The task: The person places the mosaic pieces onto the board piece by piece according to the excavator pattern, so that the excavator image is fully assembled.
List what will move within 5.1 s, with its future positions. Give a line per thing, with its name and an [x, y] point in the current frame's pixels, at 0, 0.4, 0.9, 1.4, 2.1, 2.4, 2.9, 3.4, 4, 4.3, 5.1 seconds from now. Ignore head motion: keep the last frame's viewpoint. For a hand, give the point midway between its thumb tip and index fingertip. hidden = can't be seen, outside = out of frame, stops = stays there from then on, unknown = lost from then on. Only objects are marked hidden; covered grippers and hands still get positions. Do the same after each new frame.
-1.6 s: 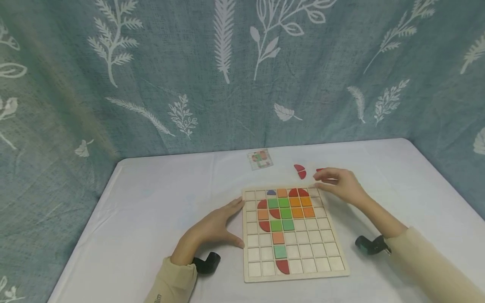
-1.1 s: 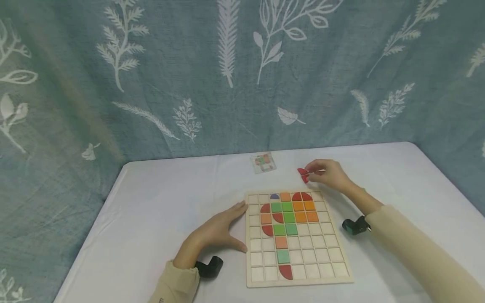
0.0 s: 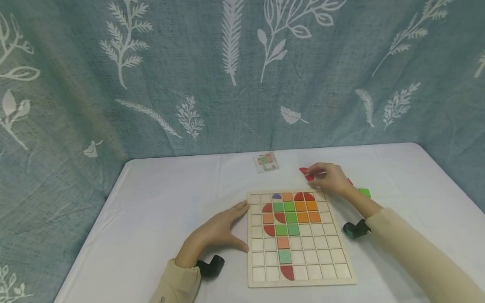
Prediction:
red quarter-circle tile: [310, 178] [316, 177] [318, 208] [321, 227] [319, 227] stops
right hand: [297, 177] [303, 177] [306, 206] [305, 225] [303, 225] [302, 226] [302, 225] [304, 225] [316, 199] [328, 181] [331, 176]

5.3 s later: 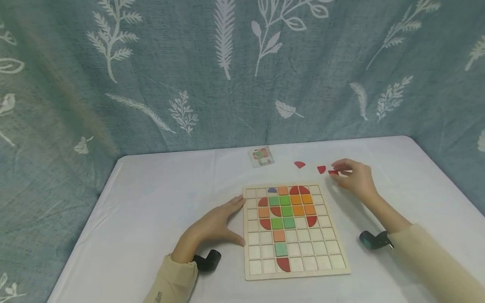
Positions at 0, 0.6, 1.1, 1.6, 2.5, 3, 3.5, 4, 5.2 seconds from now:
red quarter-circle tile: [333, 173] [304, 209] [302, 219] stops
red quarter-circle tile: [321, 169] [321, 169] [321, 169] [321, 169] [321, 169] [321, 169] [322, 169] [323, 168] [319, 205]
right hand: [320, 171] [289, 206] [284, 215] [284, 217] [295, 204] [322, 182] [309, 168] [308, 166] [303, 201]

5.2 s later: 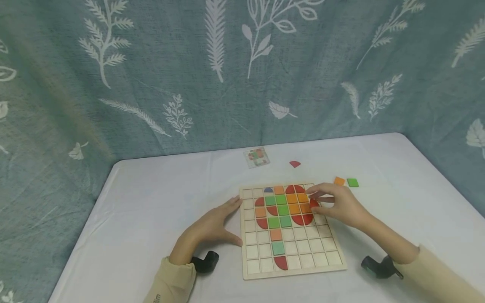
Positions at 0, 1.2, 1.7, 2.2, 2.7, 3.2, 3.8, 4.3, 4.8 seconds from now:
red quarter-circle tile: [314, 204] [318, 241] [316, 245] stops
red quarter-circle tile: [295, 163] [295, 163] [295, 163] [295, 163] [295, 163] [295, 163] [294, 163] [295, 164] [298, 177]
right hand: [298, 200] [300, 237] [298, 242] [297, 221] [292, 169] [284, 162] [282, 163] [282, 164] [286, 178]

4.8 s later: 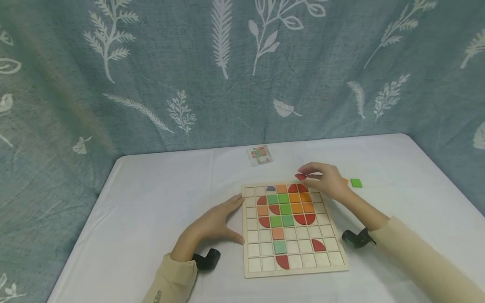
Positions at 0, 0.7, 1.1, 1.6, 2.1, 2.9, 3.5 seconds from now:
red quarter-circle tile: [301, 177] [318, 232] [322, 255] [322, 256] [324, 255] [322, 258] [322, 259]
right hand: [289, 177] [305, 232] [307, 252] [307, 254] [307, 251] [310, 241] [325, 197]

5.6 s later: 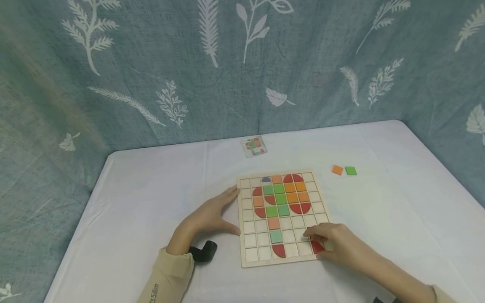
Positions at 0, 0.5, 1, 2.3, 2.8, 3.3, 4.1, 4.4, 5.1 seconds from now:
orange square tile: [337, 170] [337, 170] [337, 170] [337, 170] [337, 170] [337, 170] [333, 172] [316, 199] [305, 249]
right hand: [298, 243] [299, 242] [300, 241] [303, 243] [302, 244] [315, 191] [321, 172] [305, 196] [293, 246]

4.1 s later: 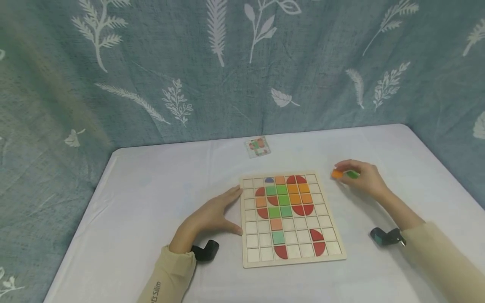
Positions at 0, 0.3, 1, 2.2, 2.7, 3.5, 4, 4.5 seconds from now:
orange square tile: [337, 174] [320, 201] [308, 250] stops
green square tile: [352, 174] [352, 174] [352, 174] [352, 174] [353, 177] [350, 176] [320, 201] [296, 250]
right hand: [324, 174] [308, 198] [295, 247] [335, 174] [338, 175] [334, 176] [304, 202] [281, 248]

